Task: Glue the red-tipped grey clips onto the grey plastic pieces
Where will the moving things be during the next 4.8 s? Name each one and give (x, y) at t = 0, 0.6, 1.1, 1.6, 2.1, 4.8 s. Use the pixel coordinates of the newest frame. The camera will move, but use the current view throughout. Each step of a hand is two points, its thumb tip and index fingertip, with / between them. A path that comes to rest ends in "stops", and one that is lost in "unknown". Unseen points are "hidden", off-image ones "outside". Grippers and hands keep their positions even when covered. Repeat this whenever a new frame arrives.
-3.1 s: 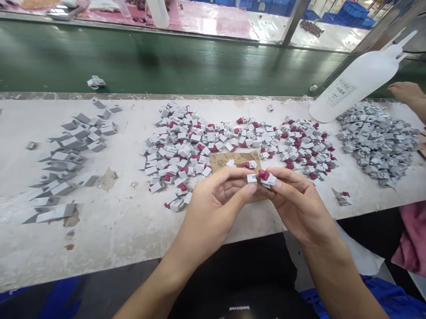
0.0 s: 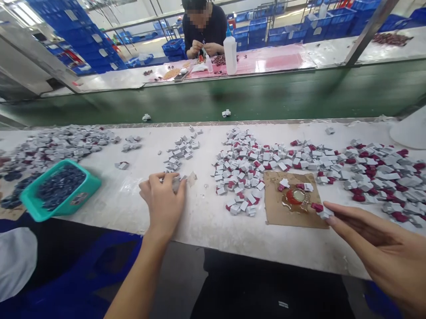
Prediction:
red-tipped grey clip: hidden (308, 195) (317, 194) (339, 198) (330, 202) (264, 106)
grey plastic piece: (176, 183) (201, 209) (217, 199) (307, 195) (306, 202) (260, 107)
left hand: (182, 179)/(179, 176) (205, 211)/(205, 207) (232, 201)/(224, 194) (320, 203)/(315, 195) (317, 208)/(323, 204) unknown

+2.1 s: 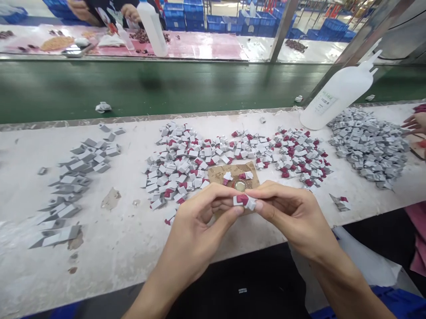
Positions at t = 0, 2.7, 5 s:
red-tipped grey clip: (248, 202) (198, 99) hidden
grey plastic piece: (238, 201) (195, 101) hidden
right hand: (249, 202)/(244, 196) (281, 139)/(279, 136) (207, 108)/(210, 103)

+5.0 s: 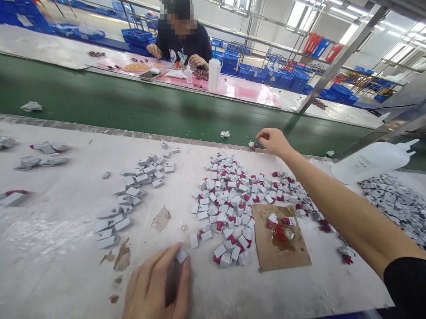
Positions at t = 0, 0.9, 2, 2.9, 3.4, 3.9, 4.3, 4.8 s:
red-tipped grey clip: (252, 144) (319, 246) (312, 239) (330, 244) (335, 251) (320, 225) (250, 133) (251, 133)
grey plastic piece: (181, 256) (204, 273) (282, 256) (303, 243) (319, 247) (309, 225) (246, 133) (247, 134)
red-tipped grey clip: (330, 153) (330, 153) (330, 153) (330, 153) (330, 153) (330, 153) (268, 141) (296, 134)
left hand: (183, 259)/(183, 244) (213, 284)/(204, 264) (293, 262)/(284, 255) (309, 246)/(299, 236) (321, 248)/(315, 240) (311, 225)/(308, 219) (247, 137)/(247, 134) (259, 136)/(260, 132)
right hand: (251, 142)/(253, 138) (318, 253)/(312, 232) (311, 235)/(305, 228) (322, 237)/(317, 229) (326, 243)/(318, 233) (311, 219)/(297, 212) (257, 135)/(258, 132) (295, 130)/(285, 133)

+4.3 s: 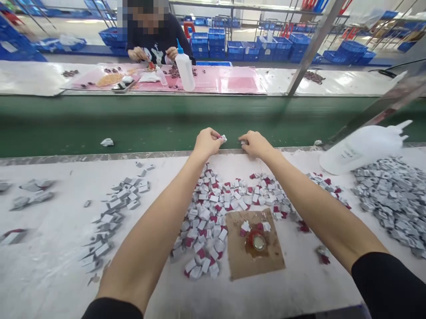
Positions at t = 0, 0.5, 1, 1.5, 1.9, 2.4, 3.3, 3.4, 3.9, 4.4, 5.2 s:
red-tipped grey clip: (222, 138) (176, 142) (98, 148) stops
grey plastic piece: (218, 139) (173, 143) (94, 149) stops
red-tipped grey clip: (244, 144) (254, 144) (273, 312) (293, 287) (278, 259) (269, 255) (277, 249) (279, 247) (268, 248) (261, 255) (234, 145)
grey plastic piece: hidden hidden hidden (85, 286) (143, 269) (141, 268) (213, 230) (208, 228) (246, 241) (249, 249) (229, 147)
left hand: (222, 142)/(220, 139) (230, 141)/(231, 137) (274, 284)/(275, 285) (102, 278)/(85, 278) (146, 270)/(143, 268) (148, 270)/(143, 266) (218, 238)/(220, 219) (217, 234)/(214, 218) (258, 248)/(257, 236) (259, 255)/(260, 246) (233, 149)/(230, 147)
right hand: (233, 136)/(236, 132) (253, 139)/(251, 138) (273, 292)/(267, 270) (299, 283)/(292, 268) (282, 257)/(274, 248) (279, 258)/(270, 252) (281, 242)/(277, 233) (282, 240)/(278, 232) (270, 244)/(266, 236) (261, 252)/(254, 246) (250, 128)/(245, 128)

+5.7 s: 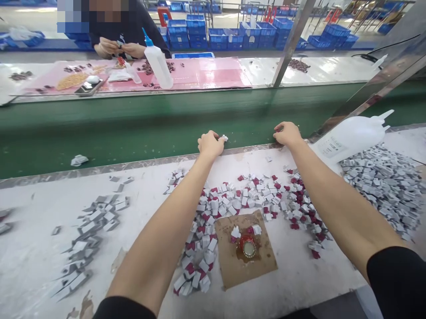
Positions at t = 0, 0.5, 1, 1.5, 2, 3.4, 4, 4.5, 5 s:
red-tipped grey clip: (224, 138) (134, 173) stops
grey plastic piece: (221, 139) (128, 181) stops
red-tipped grey clip: (277, 131) (281, 222) (292, 231) (288, 230) (283, 225) (274, 236) (264, 251) (260, 257) (259, 254)
grey plastic piece: hidden hidden hidden hidden hidden (108, 233) (130, 250) (135, 269) (151, 259)
grey piece with red-tipped clip attached: hidden hidden hidden hidden (180, 199) (214, 156) stops
left hand: (226, 138)/(221, 137) (205, 214)/(201, 204) (137, 272)/(133, 261) (177, 214)/(174, 202) (184, 193)/(185, 198) (110, 234)/(117, 228) (139, 253)/(131, 250) (143, 270)/(136, 266) (161, 261)/(148, 253)
right hand: (267, 130)/(272, 128) (278, 221)/(276, 218) (288, 234)/(290, 225) (287, 229)/(289, 220) (283, 226)/(283, 220) (277, 243)/(273, 232) (271, 250)/(264, 242) (268, 258)/(262, 252) (268, 255)/(261, 251)

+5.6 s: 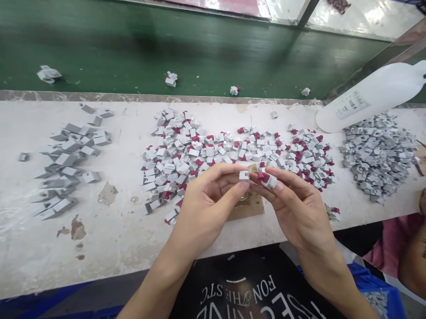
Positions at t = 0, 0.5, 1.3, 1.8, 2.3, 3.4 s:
red-tipped grey clip: (268, 179) (252, 183) (218, 47) (233, 72) (196, 64) (196, 64)
grey plastic piece: (244, 175) (242, 180) (212, 49) (229, 74) (193, 68) (193, 68)
red-tipped grey clip: (234, 90) (234, 90) (237, 85) (274, 185) hidden (248, 195)
grey plastic piece: hidden hidden hidden hidden (86, 140) (161, 176)
left hand: (255, 178)/(255, 172) (248, 188)/(255, 182) (216, 85)/(214, 79) (233, 86)/(227, 83) (92, 142)/(91, 137) (167, 178)/(162, 175)
right hand: (272, 178)/(269, 170) (255, 186)/(251, 177) (231, 84)/(228, 83) (276, 189)/(274, 183) unknown

